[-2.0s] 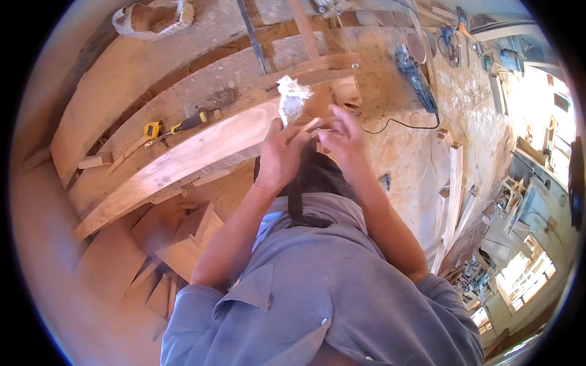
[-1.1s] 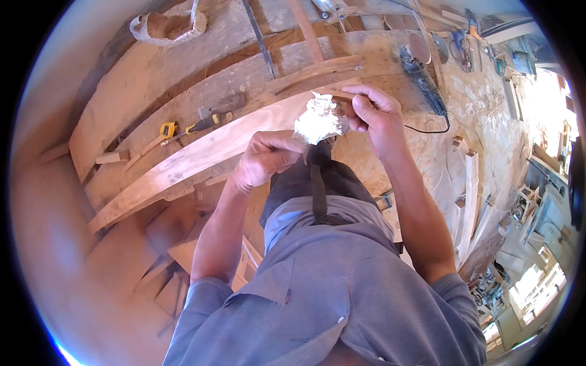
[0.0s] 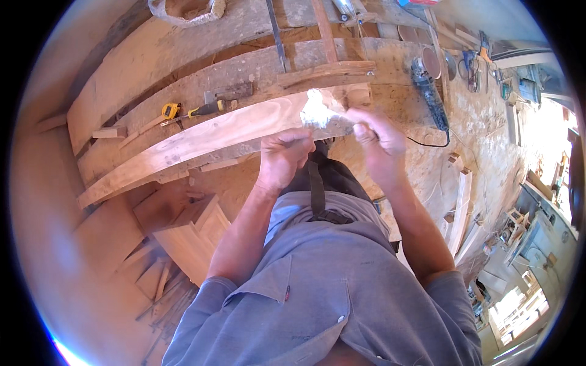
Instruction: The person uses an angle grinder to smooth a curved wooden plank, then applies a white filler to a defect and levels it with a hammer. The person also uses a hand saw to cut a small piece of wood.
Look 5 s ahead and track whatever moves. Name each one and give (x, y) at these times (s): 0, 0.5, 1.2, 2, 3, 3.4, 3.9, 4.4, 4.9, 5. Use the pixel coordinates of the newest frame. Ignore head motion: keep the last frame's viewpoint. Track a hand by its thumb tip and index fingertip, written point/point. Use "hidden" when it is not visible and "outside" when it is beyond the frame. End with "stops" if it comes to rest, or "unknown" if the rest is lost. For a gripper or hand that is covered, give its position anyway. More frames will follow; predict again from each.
glue-caked applicator stick: (314, 114) (320, 118) (322, 115) (313, 108) (358, 128) (319, 111) (317, 113) (314, 106) (328, 93) (283, 78)
small wooden wedge: (337, 114) (353, 104) (348, 117) (364, 110) (311, 122) (357, 110) (336, 112) (331, 86) (281, 83) (333, 60)
left hand: (307, 136)/(310, 130) (317, 147)/(324, 145) (316, 156)/(327, 146) (311, 151)/(324, 142) (336, 159)/(338, 150) (313, 148)/(328, 137) (308, 149)/(320, 137) (301, 143)/(309, 134) (309, 134)/(314, 130) (286, 104)/(291, 97)
right hand: (353, 126)/(350, 116) (372, 110)/(363, 104) (354, 119)/(347, 120) (377, 118)/(368, 114) (336, 129)/(326, 116) (369, 119)/(363, 112) (347, 114)/(342, 109) (345, 97)/(339, 91) (320, 90)/(308, 83) (352, 77)/(340, 69)

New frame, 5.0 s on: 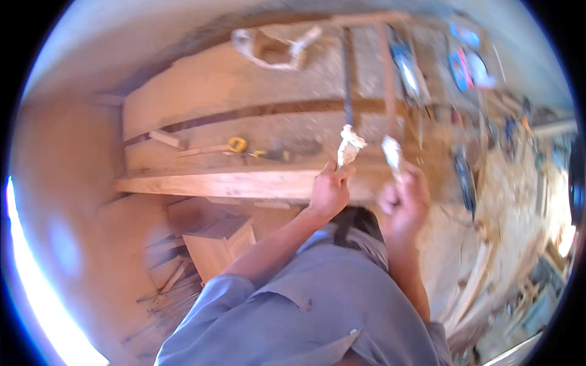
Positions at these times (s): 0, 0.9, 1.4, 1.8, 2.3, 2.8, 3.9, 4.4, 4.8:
glue-caked applicator stick: (347, 151) hidden hidden hidden hidden hidden hidden (273, 58) (271, 57)
small wooden wedge: (394, 159) (423, 206) (403, 189) (405, 197) (404, 196) (404, 190) (406, 193) (415, 168) (377, 147)
long curved wooden plank: (256, 185) (287, 184) (286, 177) (284, 177) (283, 177) (283, 178) (281, 179) (263, 183) (263, 183)
left hand: (345, 175)/(350, 169) (351, 165)/(350, 156) (345, 153)/(336, 154) (343, 152)/(334, 153) (343, 152)/(335, 152) (344, 152)/(334, 153) (342, 154)/(334, 155) (332, 132)/(325, 126) (285, 74)/(279, 73)
right hand: (405, 178)/(397, 167) (430, 214)/(428, 209) (410, 202)/(411, 192) (411, 212)/(411, 202) (408, 210)/(409, 200) (412, 201)/(411, 192) (413, 206)/(416, 193) (422, 183)/(419, 173) (384, 154)/(379, 151)

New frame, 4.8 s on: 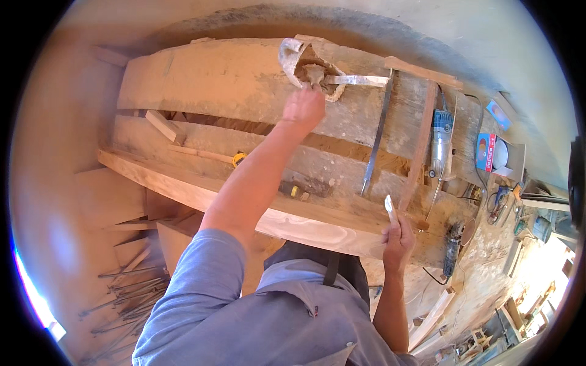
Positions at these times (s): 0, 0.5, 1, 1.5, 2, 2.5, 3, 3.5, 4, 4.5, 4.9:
glue-caked applicator stick: (314, 78) (283, 42) (299, 11) (295, 14) (295, 15) (302, 8) (305, 79) (335, 81) hidden hidden hidden
small wooden wedge: (391, 211) (351, 101) hidden hidden hidden hidden (353, 107) (414, 221) (407, 270) (407, 270) (412, 277)
long curved wooden plank: (266, 218) (266, 218) (266, 218) (266, 218) (266, 218) (266, 218) (266, 218) (266, 218) (290, 217) (281, 206) (279, 205)
left hand: (320, 100)/(313, 95) (259, 78)/(263, 74) (290, 12)/(299, 19) (284, 13)/(297, 21) (284, 14)/(297, 22) (287, 16)/(300, 25) (289, 108)/(301, 115) (334, 88)/(316, 79) (359, 216)/(353, 209) (353, 202)/(343, 196) (352, 203)/(343, 196)
right hand: (396, 222)/(391, 215) (357, 121)/(357, 115) (325, 84)/(324, 85) (315, 87)/(313, 87) (322, 87)/(320, 89) (318, 88)/(320, 89) (354, 121)/(353, 124) (406, 234)/(405, 230) (406, 277)/(410, 270) (402, 268)/(402, 261) (406, 274)/(408, 268)

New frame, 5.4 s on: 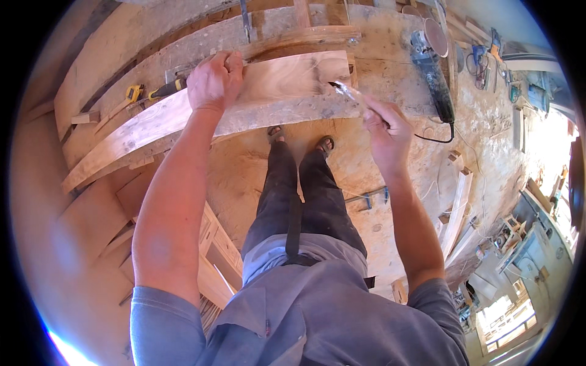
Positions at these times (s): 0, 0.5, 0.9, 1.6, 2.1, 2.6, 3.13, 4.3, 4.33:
long curved wooden plank: (178, 112) (180, 112) (180, 110) (198, 72) (169, 37) (113, 65) (170, 61) (214, 48) (207, 51)
left hand: (237, 54)/(231, 58) (239, 54)/(232, 57) (238, 54)/(232, 60) (191, 57)/(192, 55) (183, 18)/(175, 24) outside/(183, 2) (208, 26)/(207, 24) (252, 35)/(256, 29) (246, 36)/(249, 29)
right hand: (371, 111)/(368, 96) (355, 100)/(352, 93) (362, 101)/(363, 92) (315, 177)/(318, 173) (290, 224)/(290, 221) (257, 223)/(255, 220) (249, 202)/(247, 202) (276, 196)/(277, 195) (274, 200)/(276, 199)

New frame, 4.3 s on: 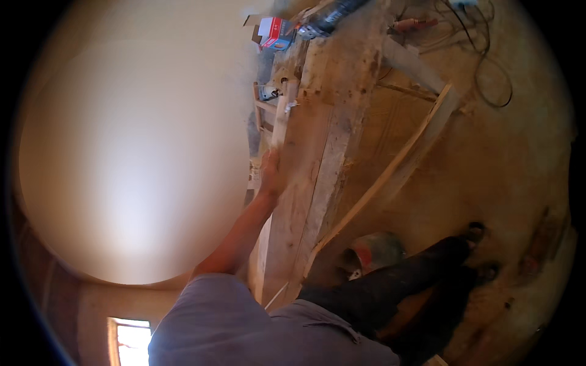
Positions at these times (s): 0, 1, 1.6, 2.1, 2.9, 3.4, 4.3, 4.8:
long curved wooden plank: (275, 178) (281, 188) (279, 188) (280, 190) (288, 198) (275, 188) (273, 189) (269, 182)
wooden-handled hatchet hammer: hidden (352, 106) (360, 108) (352, 103) (355, 100) (349, 105) (346, 97) (349, 78)
left hand: (274, 152)/(284, 150) (322, 109)/(312, 112) (324, 112)/(312, 115) (323, 112)/(312, 114) (317, 99)/(304, 116) (321, 106)/(304, 120) (319, 110)/(302, 121) (293, 127)/(295, 129)
right hand: (497, 294)/(500, 290) (343, 136)/(356, 133) (341, 136)/(354, 129) (341, 135)/(356, 126) (347, 123)/(357, 121) (331, 128)/(342, 124) (330, 126)/(340, 122) (337, 106)/(344, 104)

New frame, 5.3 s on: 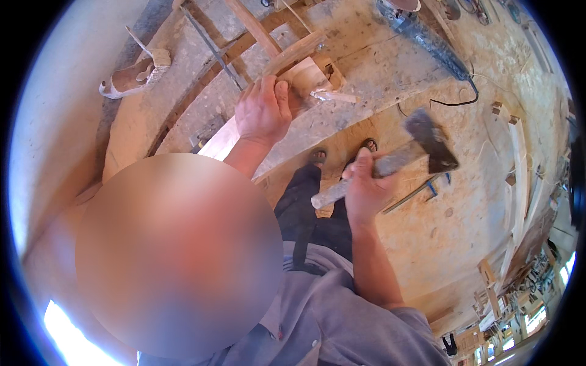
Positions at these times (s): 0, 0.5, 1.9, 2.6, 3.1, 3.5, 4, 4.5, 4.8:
long curved wooden plank: (223, 142) (221, 145) (241, 150) (252, 170) (229, 158) (229, 151) (230, 153) (228, 154) (223, 161)
wooden-handled hatchet hammer: (396, 161) (370, 137) (340, 194) (344, 191) (377, 159) (364, 153) (390, 171) (367, 154) (383, 151)
left hand: (284, 83)/(276, 84) (280, 86)/(273, 86) (259, 77)/(257, 78) (290, 89)/(270, 69) (312, 100)/(287, 78) (300, 95)/(288, 80) (299, 96)/(288, 83) (298, 97)/(287, 85) (297, 94)/(289, 81)
right hand: (354, 149)/(364, 148) (348, 151)/(358, 148) (329, 194)/(331, 193) (336, 198)/(342, 194) (360, 163)/(368, 163) (353, 159)/(359, 159) (367, 165)/(372, 166) (347, 169)/(350, 168) (369, 169)/(379, 162)

